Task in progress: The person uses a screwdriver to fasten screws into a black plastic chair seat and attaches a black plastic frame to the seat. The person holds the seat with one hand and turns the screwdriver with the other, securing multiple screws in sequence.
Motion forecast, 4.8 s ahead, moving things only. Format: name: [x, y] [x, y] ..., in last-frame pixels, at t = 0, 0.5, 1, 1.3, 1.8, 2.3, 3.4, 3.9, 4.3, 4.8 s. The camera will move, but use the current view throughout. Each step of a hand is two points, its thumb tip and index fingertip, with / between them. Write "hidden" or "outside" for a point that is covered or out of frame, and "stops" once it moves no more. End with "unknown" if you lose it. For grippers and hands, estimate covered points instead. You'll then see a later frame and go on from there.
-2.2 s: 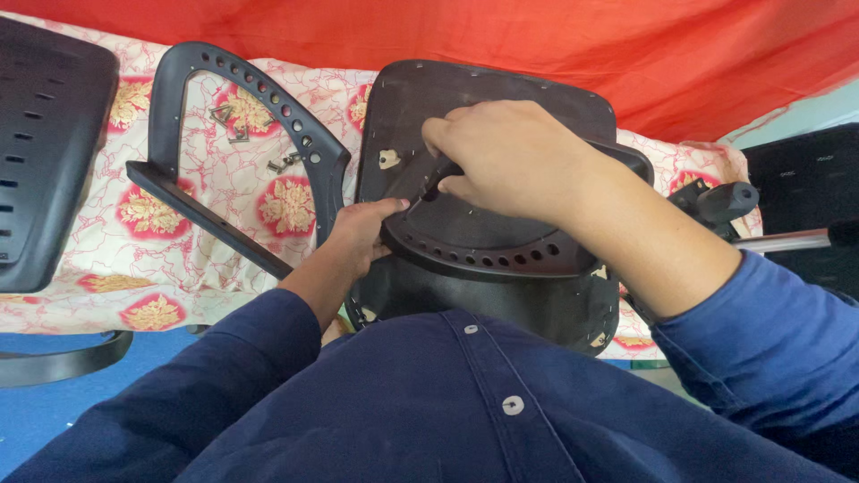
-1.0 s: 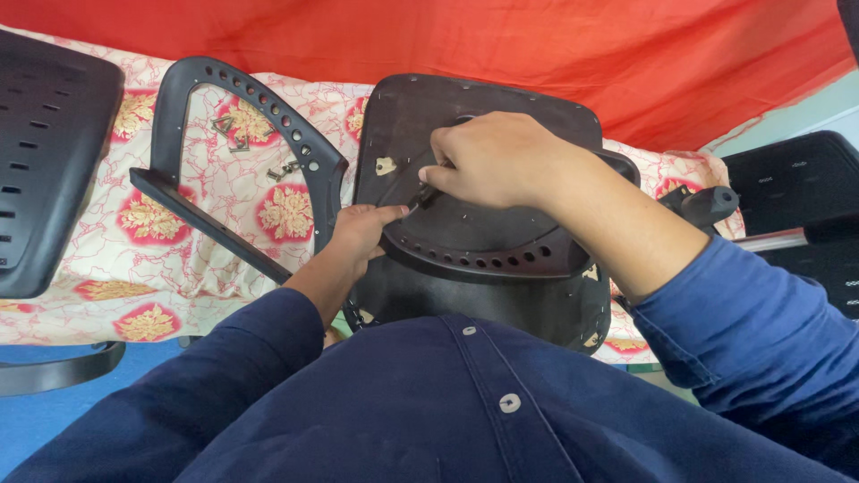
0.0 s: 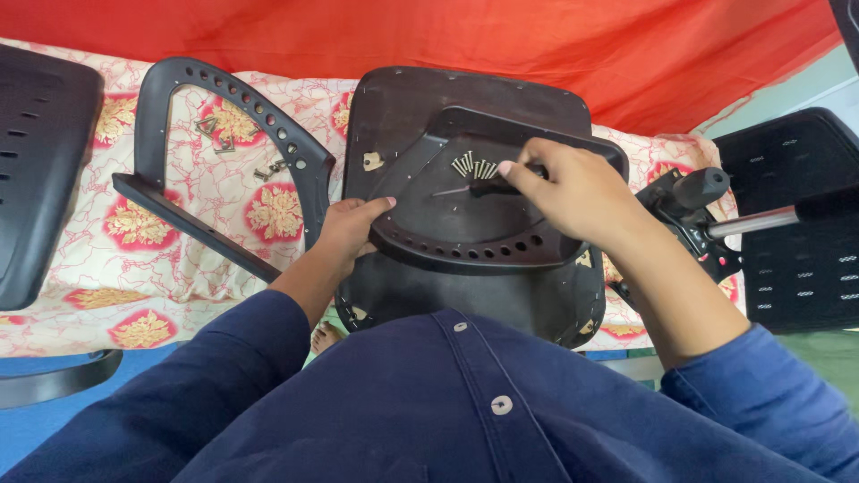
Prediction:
black-handled screwdriver: [489, 188] [508, 210] [495, 189] [454, 193] [450, 206] [476, 220] [451, 194] [502, 162] [537, 188] [542, 213]
black plastic armrest frame with holes: [470, 254] [468, 251] [450, 256] [450, 256] [450, 256] [450, 256] [450, 256] [448, 252] [434, 245] [435, 244]
small metal screw: hidden hidden [414, 157] [370, 156] hidden hidden [369, 124] [426, 92] [436, 151] [444, 219]
left hand: [391, 201]/[379, 212] [390, 195]/[379, 210] [386, 172]/[391, 191] [347, 144]/[396, 167] [364, 166]/[393, 183] [390, 151]/[422, 181] [405, 198]/[422, 222] [378, 250]/[371, 269] [390, 239]/[387, 250] [393, 235]/[403, 233]
right hand: [507, 170]/[527, 177] [524, 202]/[544, 211] [543, 182]/[540, 209] [508, 191]/[498, 213] [504, 199]/[499, 226] [534, 224]/[539, 271] [508, 203]/[502, 256] [560, 178]/[538, 210] [617, 182]/[605, 216] [589, 184]/[585, 205]

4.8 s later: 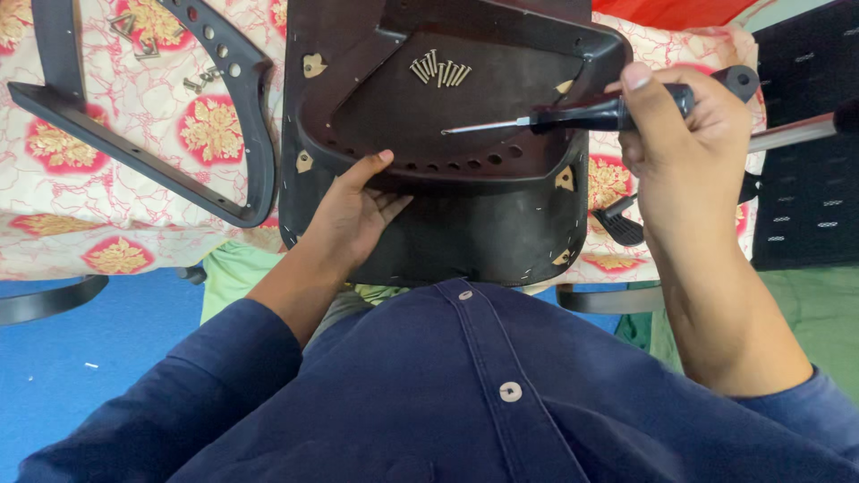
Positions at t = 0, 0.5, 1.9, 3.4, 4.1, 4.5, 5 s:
black-handled screwdriver: [570, 118] [499, 107] [573, 91] [562, 121] [530, 106] [550, 83] [569, 88]
black plastic armrest frame with holes: [434, 168] [444, 173] [451, 178] [491, 162] stops
small metal screw: [446, 131] [428, 156] [439, 111] hidden hidden outside outside
left hand: [384, 157]/[396, 155] [399, 165]/[401, 158] [375, 132]/[380, 179] outside outside outside outside
right hand: [638, 74]/[627, 105] [509, 63]/[535, 78] [659, 33]/[637, 80] [643, 146]/[614, 169] [605, 133]/[550, 149] [619, 117]/[559, 142] [644, 120]/[574, 138]

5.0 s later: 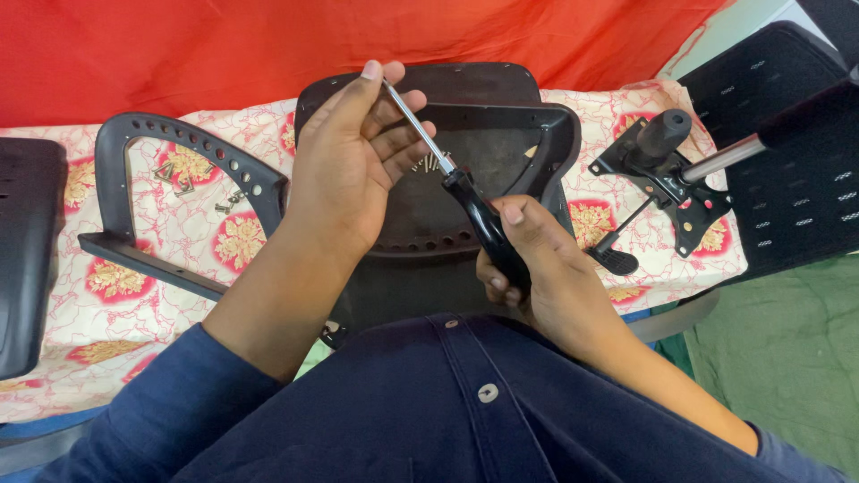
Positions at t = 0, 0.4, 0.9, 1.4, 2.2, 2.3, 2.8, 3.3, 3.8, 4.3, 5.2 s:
black-handled screwdriver: [462, 189] [459, 193] [457, 191] [471, 186] [438, 190] [437, 190] [435, 194] [420, 196] [408, 199] [405, 198] [408, 215]
black plastic armrest frame with holes: [424, 246] [424, 246] [424, 246] [408, 246] [397, 251] [397, 252] [396, 251] [399, 254] [403, 258] stops
small metal screw: [384, 81] [376, 111] [368, 143] [405, 220] [393, 239] [393, 239] [392, 242] [387, 247] hidden hidden hidden
left hand: [365, 70]/[400, 74] [351, 80]/[390, 80] [379, 236]/[384, 249] [376, 245]/[375, 258] [377, 250]/[388, 242] [376, 252]/[388, 242] [377, 248]/[386, 242] [380, 252]/[391, 246] stops
right hand: [518, 206]/[479, 222] [513, 202]/[475, 235] [508, 189]/[494, 204] [482, 162]/[499, 165] [437, 158]/[462, 167] [437, 159]/[461, 167] [435, 164]/[457, 171] [406, 162]/[401, 143] [405, 147]/[413, 157] [420, 139]/[396, 159] [383, 189]/[409, 175]

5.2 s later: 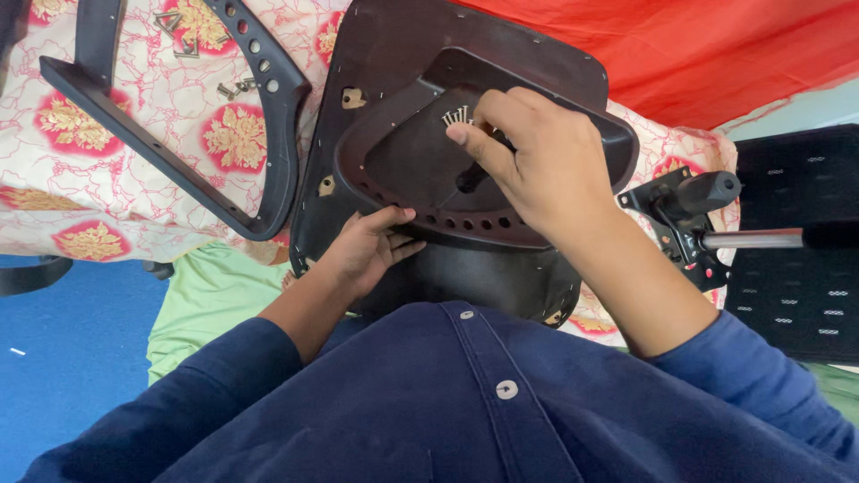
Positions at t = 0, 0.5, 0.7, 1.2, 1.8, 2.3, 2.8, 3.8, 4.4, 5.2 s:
black-handled screwdriver: [472, 176] [479, 165] [470, 184] [471, 170] [475, 174] [467, 181] [470, 179] [464, 182] [466, 191] [456, 191]
right hand: [457, 136]/[490, 132] [463, 177]/[499, 140] [472, 160]/[513, 154] [463, 144]/[513, 136] [481, 153]/[527, 150] [463, 157]/[511, 158] [463, 159]/[497, 157] [475, 180]/[487, 151] [480, 192]/[498, 159] [448, 178]/[493, 166]

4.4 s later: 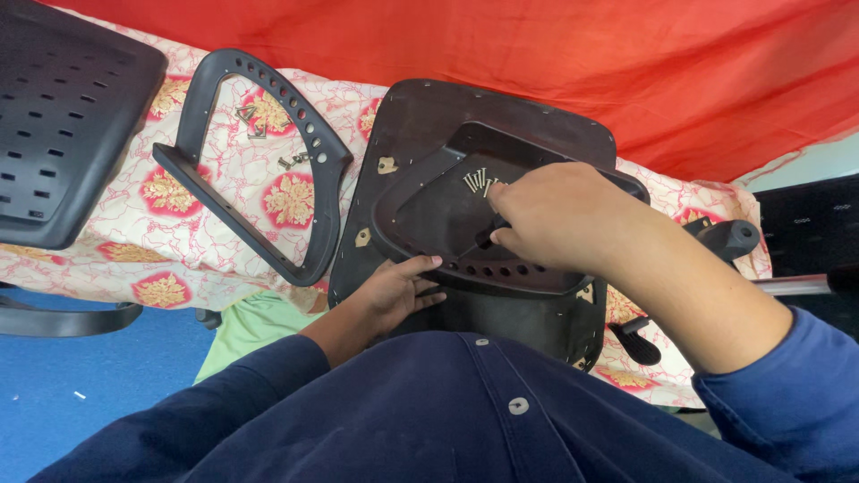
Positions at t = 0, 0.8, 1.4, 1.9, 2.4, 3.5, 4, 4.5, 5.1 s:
black-handled screwdriver: [487, 237] [478, 238] [481, 237] [488, 234] [492, 231] [499, 238] [499, 235] [534, 252] [578, 213]
black plastic armrest frame with holes: [470, 270] [474, 268] [476, 266] [484, 262] [488, 260] [483, 258] [484, 257] [486, 253] [471, 246]
left hand: [436, 258]/[442, 258] [437, 257]/[445, 262] [437, 255]/[445, 259] [439, 254]/[443, 253] [439, 255]/[439, 255] [439, 255]/[441, 252] [444, 256]/[449, 258] [438, 259]/[419, 277] [410, 152]/[423, 133]
right hand: [499, 238]/[515, 209] [471, 227]/[510, 216] [481, 227]/[492, 212] [509, 244]/[502, 191] [485, 237]/[506, 206] [508, 242]/[528, 218] [507, 244]/[530, 219] [548, 258]/[575, 252] [598, 231]/[599, 242]

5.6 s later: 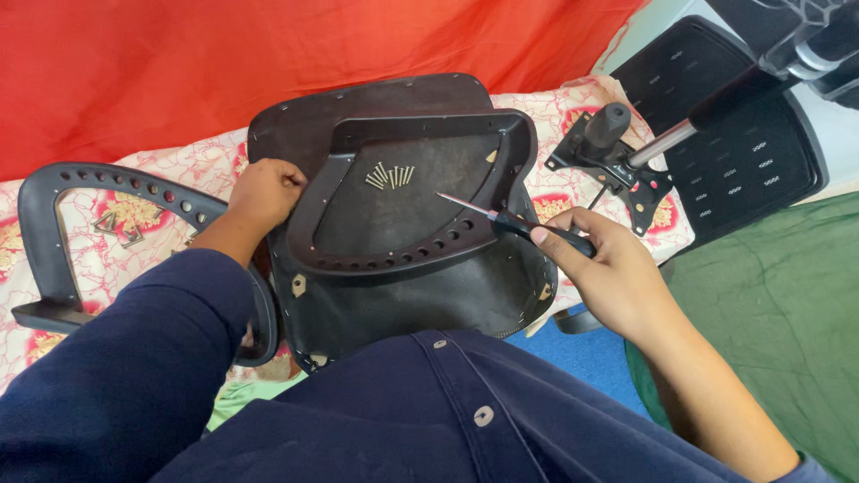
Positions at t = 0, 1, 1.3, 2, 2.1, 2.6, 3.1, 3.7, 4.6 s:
black-handled screwdriver: [513, 223] [458, 278] [462, 290] [481, 309] [480, 308] [470, 291] [464, 287] [510, 217] [533, 216]
black plastic armrest frame with holes: [400, 259] [400, 259] [400, 259] [400, 259] [400, 259] [400, 259] [400, 259] [368, 287] [345, 295]
small metal screw: hidden [367, 279] [374, 306] [385, 317] [386, 316] [374, 265] [359, 254] [421, 217] [451, 273]
left hand: [299, 189]/[303, 184] [351, 278]/[351, 271] [358, 308]/[361, 301] [371, 320]/[373, 314] [371, 317]/[373, 311] [362, 263]/[365, 254] [369, 261]/[377, 251] [397, 285]/[397, 305] [362, 292]/[358, 321]
right hand: [537, 238]/[543, 246] [490, 277]/[487, 281] [498, 283]/[498, 289] [512, 291]/[532, 307] [516, 286]/[537, 306] [514, 279]/[499, 315] [507, 277]/[500, 306] [535, 219]/[555, 206] [551, 190]/[562, 183]

